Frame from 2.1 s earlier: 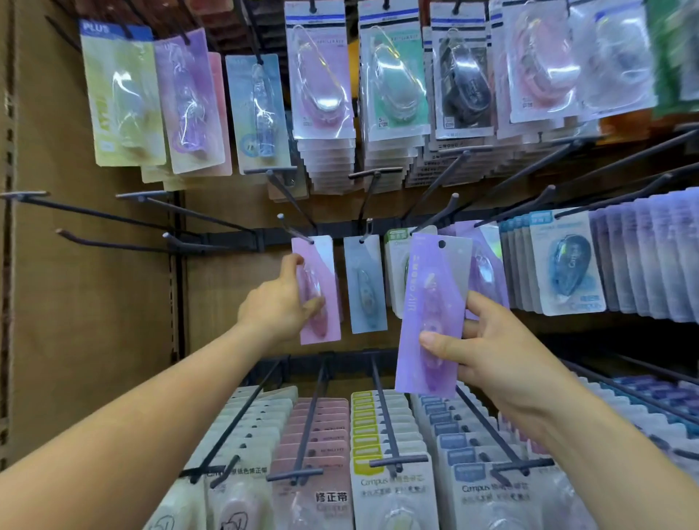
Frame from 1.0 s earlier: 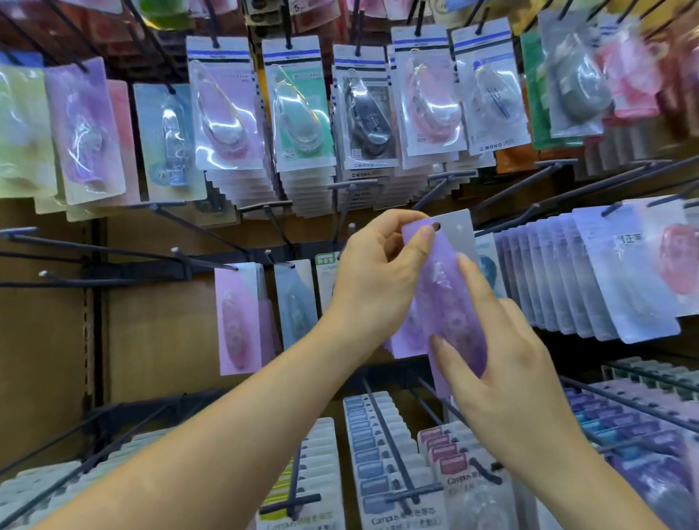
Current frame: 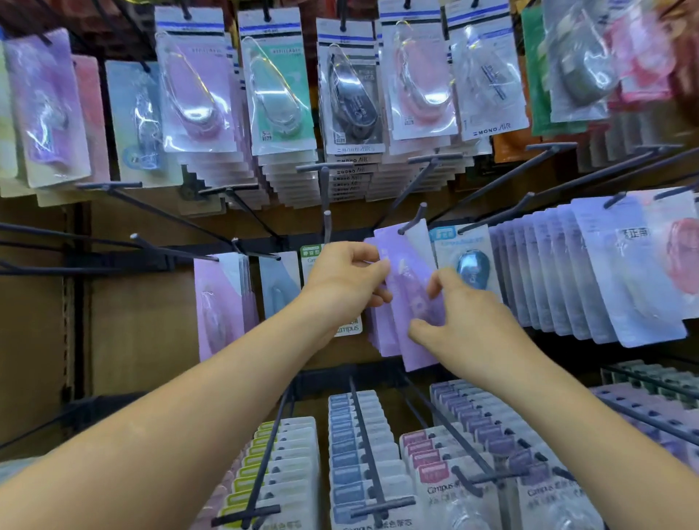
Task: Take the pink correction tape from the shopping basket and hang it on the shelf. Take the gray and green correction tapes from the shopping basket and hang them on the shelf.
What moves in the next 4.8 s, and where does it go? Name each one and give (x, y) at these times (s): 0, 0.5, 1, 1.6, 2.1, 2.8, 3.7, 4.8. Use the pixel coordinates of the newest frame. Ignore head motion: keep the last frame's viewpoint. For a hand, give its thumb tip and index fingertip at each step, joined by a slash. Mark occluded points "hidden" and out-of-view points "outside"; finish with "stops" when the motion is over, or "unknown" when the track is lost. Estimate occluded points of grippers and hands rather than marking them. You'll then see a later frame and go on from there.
purple correction tape pack: (413, 293) (393, 293) (391, 300) stops
left hand: (382, 259)/(391, 262) (374, 261)/(376, 277) (307, 331)/(328, 350) unknown
right hand: (408, 317)/(426, 299) (388, 307)/(409, 297) (419, 312)/(423, 322) unknown

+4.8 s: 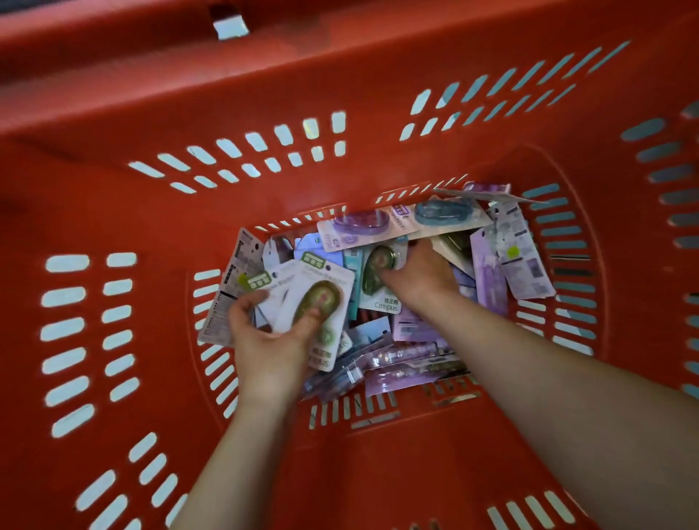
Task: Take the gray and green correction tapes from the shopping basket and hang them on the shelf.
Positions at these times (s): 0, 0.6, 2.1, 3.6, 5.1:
green Campus correction tape pack: (381, 271) (401, 307) hidden hidden hidden
green Campus correction tape pack: (316, 309) (457, 356) hidden hidden hidden
green Campus correction tape pack: (268, 293) (413, 395) hidden hidden hidden
left hand: (325, 302)/(272, 284) (397, 330)/(399, 312) unknown
right hand: (376, 267)/(406, 248) (423, 300)/(400, 266) unknown

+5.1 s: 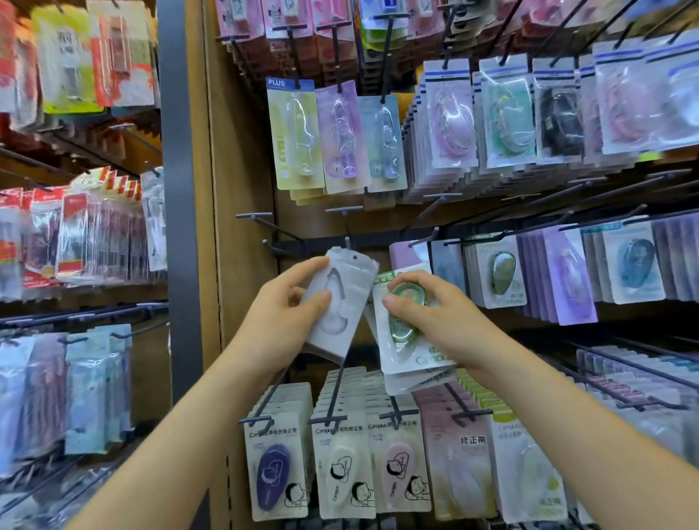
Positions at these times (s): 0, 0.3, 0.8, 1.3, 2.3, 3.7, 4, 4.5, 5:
gray correction tape box: (339, 304) (342, 289) (336, 291) (339, 297) (356, 288) stops
green Campus correction tape pack: (410, 317) (407, 312) (397, 332) (402, 341) (436, 333) (428, 296) (497, 301) (605, 266) (583, 267)
green Campus correction tape pack: (421, 378) (415, 372) (412, 398) (415, 393) (429, 390) (478, 339) (581, 355) (676, 305) (665, 308)
green Campus correction tape pack: hidden hidden (393, 411) (404, 413) hidden (445, 394) (549, 413) (645, 358) (643, 357)
left hand: (331, 290)/(330, 249) (329, 291)/(327, 237) (329, 282)/(323, 239) (337, 278)/(328, 238) (349, 286)/(343, 290) (431, 316)/(431, 303) (497, 317)/(487, 309) (598, 274)/(567, 264) (570, 265)/(553, 234)
right hand: (383, 293)/(383, 288) (381, 281)/(380, 276) (362, 310)/(357, 304) (370, 300)/(350, 309) (411, 308)/(407, 312) (453, 325)/(462, 281) (559, 349)/(550, 301) (644, 296)/(652, 263) (641, 298)/(643, 266)

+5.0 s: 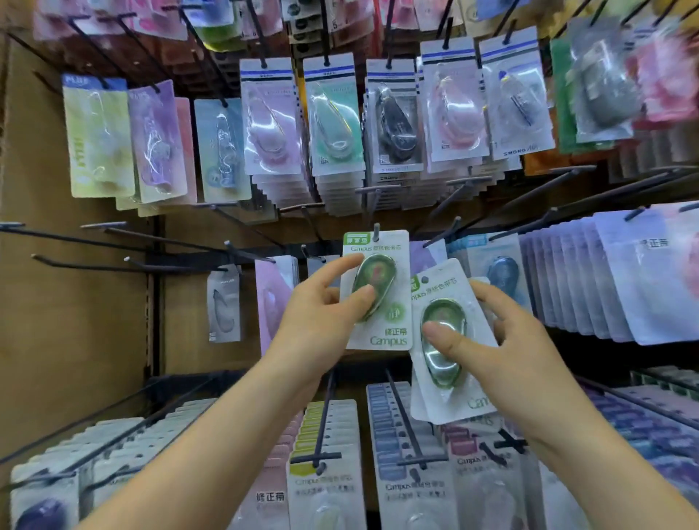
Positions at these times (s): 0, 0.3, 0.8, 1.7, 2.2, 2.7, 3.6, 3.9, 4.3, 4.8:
green Campus correction tape pack: (376, 290) (369, 290) (375, 289) hidden hidden hidden (379, 252) hidden hidden hidden
green Campus correction tape pack: (450, 341) (474, 341) (476, 335) (397, 282) (392, 292) (374, 291) hidden hidden hidden hidden
green Campus correction tape pack: (418, 402) (465, 397) (470, 384) (452, 385) (430, 388) (482, 343) (443, 334) (402, 290) (393, 284) (389, 286)
left hand: (374, 286)/(367, 250) (362, 300)/(361, 266) (367, 306)/(360, 269) (375, 222)/(379, 224) (379, 272)/(365, 238) (375, 303)/(363, 258) (436, 283)/(437, 288) (386, 231)/(383, 231) (380, 223)/(381, 220) (369, 217)/(384, 230)
right hand: (426, 327)/(432, 289) (454, 327)/(464, 295) (462, 329)/(464, 300) (420, 305)/(399, 318) (404, 313)/(385, 323) (454, 334)/(482, 274) (431, 349)/(422, 318) (409, 326)/(399, 338) (402, 322)/(394, 333) (398, 325)/(388, 330)

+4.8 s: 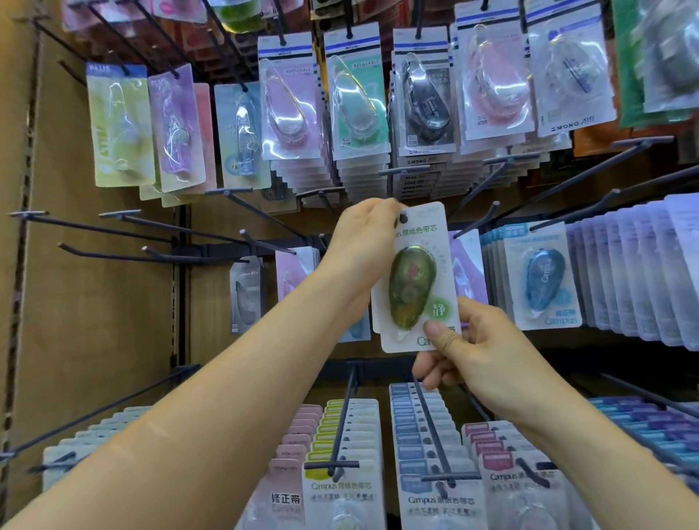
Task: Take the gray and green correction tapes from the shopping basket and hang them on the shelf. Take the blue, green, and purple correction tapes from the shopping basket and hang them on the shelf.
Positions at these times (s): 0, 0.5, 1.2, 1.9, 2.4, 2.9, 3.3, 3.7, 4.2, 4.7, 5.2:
green Campus correction tape pack: (415, 279) (406, 284) (398, 283) (355, 314) stops
left hand: (394, 203)/(411, 216) (381, 265)/(380, 272) (370, 276)/(368, 277) outside unknown
right hand: (426, 322)/(413, 327) (426, 346)/(434, 372) (443, 374)/(448, 386) outside unknown

